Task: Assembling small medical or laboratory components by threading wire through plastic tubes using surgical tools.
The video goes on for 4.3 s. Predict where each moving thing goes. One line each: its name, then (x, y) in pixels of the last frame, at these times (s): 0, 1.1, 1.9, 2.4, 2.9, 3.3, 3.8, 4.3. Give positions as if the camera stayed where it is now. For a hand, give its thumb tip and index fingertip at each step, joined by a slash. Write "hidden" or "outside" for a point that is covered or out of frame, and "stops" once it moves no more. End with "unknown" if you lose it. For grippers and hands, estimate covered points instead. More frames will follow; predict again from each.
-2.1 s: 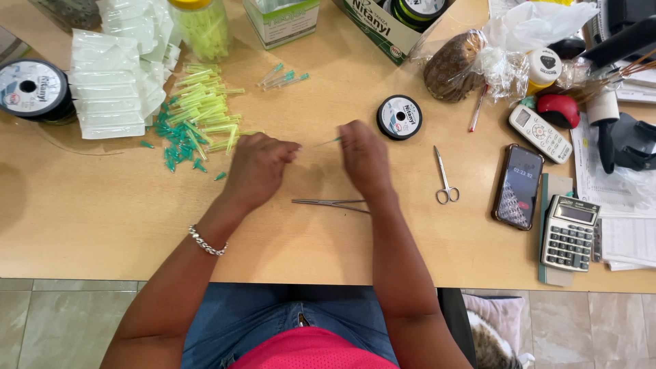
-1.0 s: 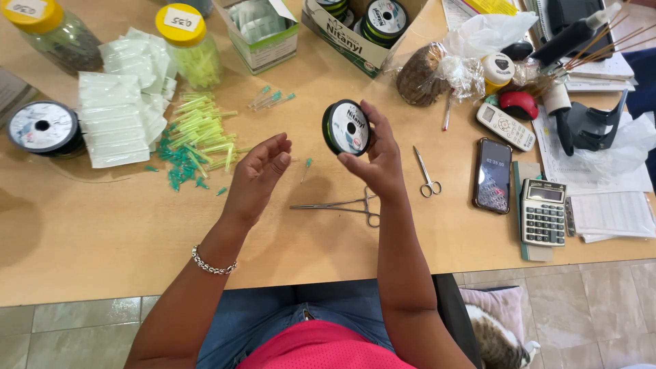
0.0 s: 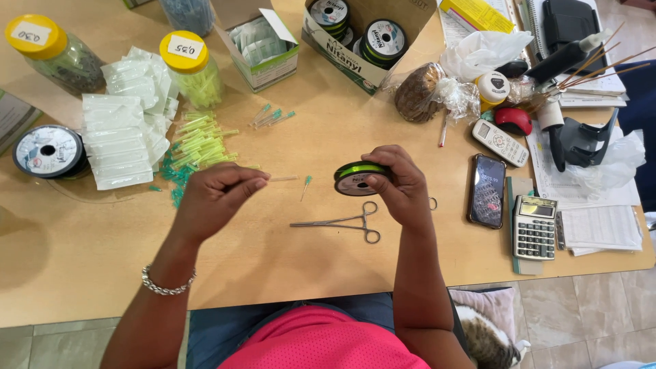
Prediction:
small black spool of green nylon line: (361, 178) (366, 213) (358, 228) (347, 221) (383, 180) (376, 162) (382, 164) (382, 164)
small steel scissors: (433, 203) (433, 203) (433, 203) (433, 203) (433, 203) (433, 203) (426, 183) (420, 186)
left hand: (267, 181)/(269, 174) (43, 117)/(58, 121) unknown
right hand: (369, 176)/(370, 159) (356, 208)/(353, 192) (356, 208)/(349, 207) (341, 208)/(336, 203) (374, 167)/(376, 162) (375, 141)/(377, 140) (427, 201)/(430, 194) (424, 205)/(428, 195)

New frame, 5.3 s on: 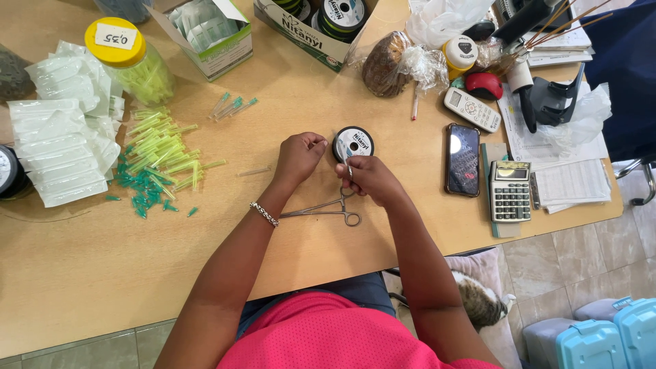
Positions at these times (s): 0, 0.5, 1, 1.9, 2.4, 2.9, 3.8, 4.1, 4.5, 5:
small steel scissors: (347, 169) (400, 168) (399, 175) stops
needle with teal hub: hidden hidden hidden hidden (180, 138) (226, 140) (240, 154) stops
left hand: (324, 145)/(326, 144) (314, 159)/(314, 149) (298, 189)/(302, 179) (278, 161)/(273, 156) (180, 121)/(177, 111) (225, 137)/(224, 132) (234, 145)/(230, 147) stops
right hand: (338, 167)/(341, 175) (400, 190)/(407, 185) (311, 201)/(316, 182) (328, 241)/(328, 241) (487, 54)/(484, 61) (282, 152)/(284, 150) (273, 167)/(274, 168) stops

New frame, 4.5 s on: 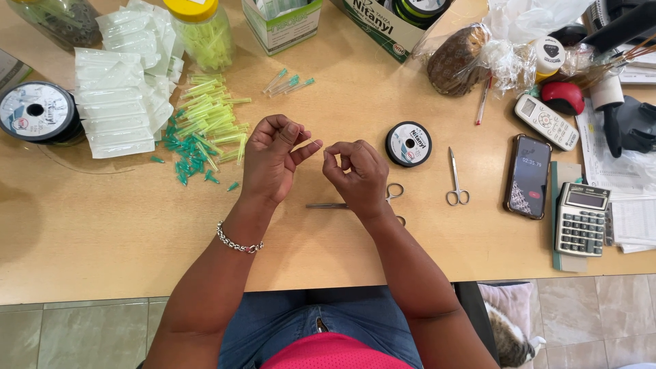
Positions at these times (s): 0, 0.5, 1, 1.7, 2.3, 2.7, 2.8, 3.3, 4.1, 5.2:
needle with teal hub: (301, 131) (300, 131) (300, 132) (297, 130) (288, 123) (284, 122) (277, 119) (320, 147) (318, 153) (328, 171)
left hand: (294, 124)/(289, 124) (294, 124)/(288, 125) (293, 124)/(288, 125) (290, 123)/(285, 124) (292, 122)/(284, 120) (293, 123)/(282, 119) (288, 120)/(277, 117) (328, 149)/(319, 142) (320, 152)/(318, 145) (332, 163)/(327, 154)
right hand: (326, 149)/(330, 151) (327, 149)/(330, 151) (326, 149)/(329, 152) (318, 156)/(326, 139) (323, 151)/(325, 149) (318, 157)/(330, 135) (322, 155)/(329, 137) (326, 153)/(336, 136) (439, 107)/(445, 109) (331, 148)/(330, 144)

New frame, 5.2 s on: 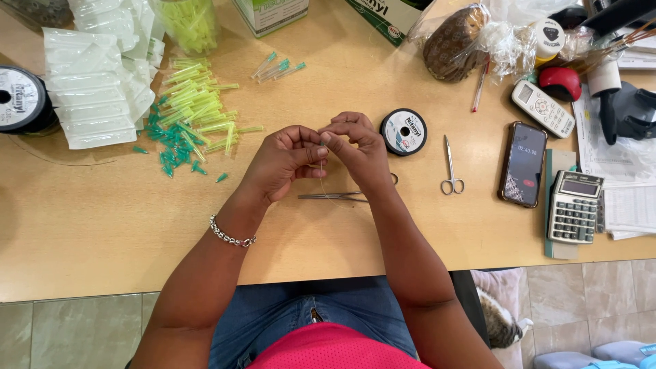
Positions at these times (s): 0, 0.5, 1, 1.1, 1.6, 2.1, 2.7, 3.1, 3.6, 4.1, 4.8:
long steel forceps: (348, 196) (348, 196) (348, 196) (348, 196) (348, 196) (348, 196) (348, 196) (348, 196) (348, 196) (360, 211) (268, 160)
needle with teal hub: (322, 159) (323, 156) (324, 156) (325, 156) (326, 157) (328, 156) (329, 156) (308, 156) (287, 110) (274, 102) (262, 93)
left hand: (326, 151)/(321, 142) (327, 152)/(322, 143) (330, 153)/(324, 145) (330, 154)/(323, 145) (331, 155)/(326, 146) (332, 158)/(327, 149) (333, 160)/(328, 150) (314, 142)/(308, 133) (271, 110)/(264, 109) (266, 103)/(258, 96) (251, 95)/(238, 92)
right hand: (325, 135)/(324, 132) (329, 134)/(330, 128) (326, 138)/(328, 134) (327, 137)/(329, 134) (326, 137)/(330, 133) (329, 133)/(332, 132) (331, 129)/(333, 130) (335, 130)/(336, 125) (380, 196)/(371, 174) (395, 225)/(392, 200) (279, 226)/(291, 194)

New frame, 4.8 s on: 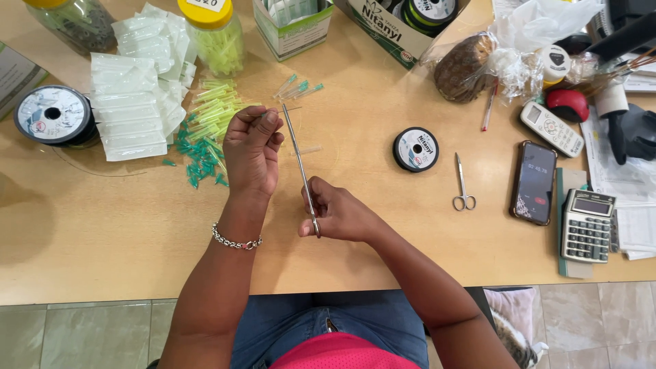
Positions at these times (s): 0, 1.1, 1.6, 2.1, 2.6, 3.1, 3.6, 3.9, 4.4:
long steel forceps: (302, 172) (313, 161) (317, 161) (318, 161) (321, 164) stops
needle with teal hub: (284, 111) (304, 117) (308, 116) (309, 117) stops
left hand: (274, 113)/(262, 110) (293, 119)/(286, 115) (292, 118)/(295, 120) (295, 120)/(296, 122) (297, 121)/(298, 124) (300, 123)/(301, 128) stops
right hand: (296, 236)/(308, 205) (306, 214)/(317, 205) (310, 210)/(322, 200) (311, 212)/(324, 202) stops

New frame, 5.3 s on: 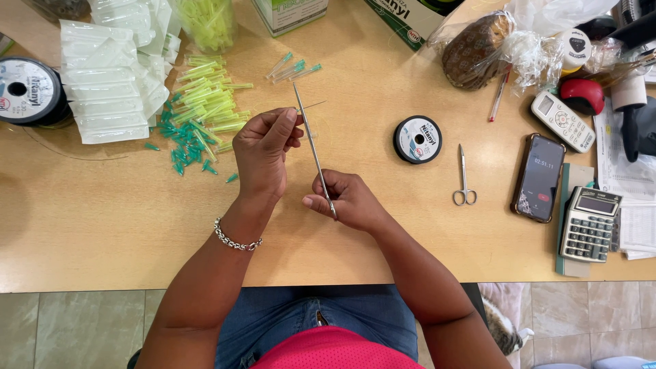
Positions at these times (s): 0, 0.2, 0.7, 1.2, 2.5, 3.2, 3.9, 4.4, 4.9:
long steel forceps: (316, 156) (316, 155) (318, 161) (317, 154) (322, 217) (332, 219) stops
needle with teal hub: (308, 107) (308, 106) (303, 112) (310, 108) (312, 107) (334, 139) hidden hidden hidden
left hand: (294, 113)/(294, 117) (294, 112)/(296, 114) (291, 111)/(299, 115) (297, 116)/(295, 119) (296, 111)/(304, 111) (329, 137)/(330, 142) outside (249, 145)/(246, 139) (327, 161)/(327, 168)
right hand: (306, 200)/(319, 197) (305, 199)/(320, 197) (321, 208)/(325, 212) (305, 197)/(325, 195) (359, 237)/(353, 212) (360, 134)/(361, 136) (499, 110)/(500, 114) (340, 140)/(346, 141) (336, 159)/(343, 161)

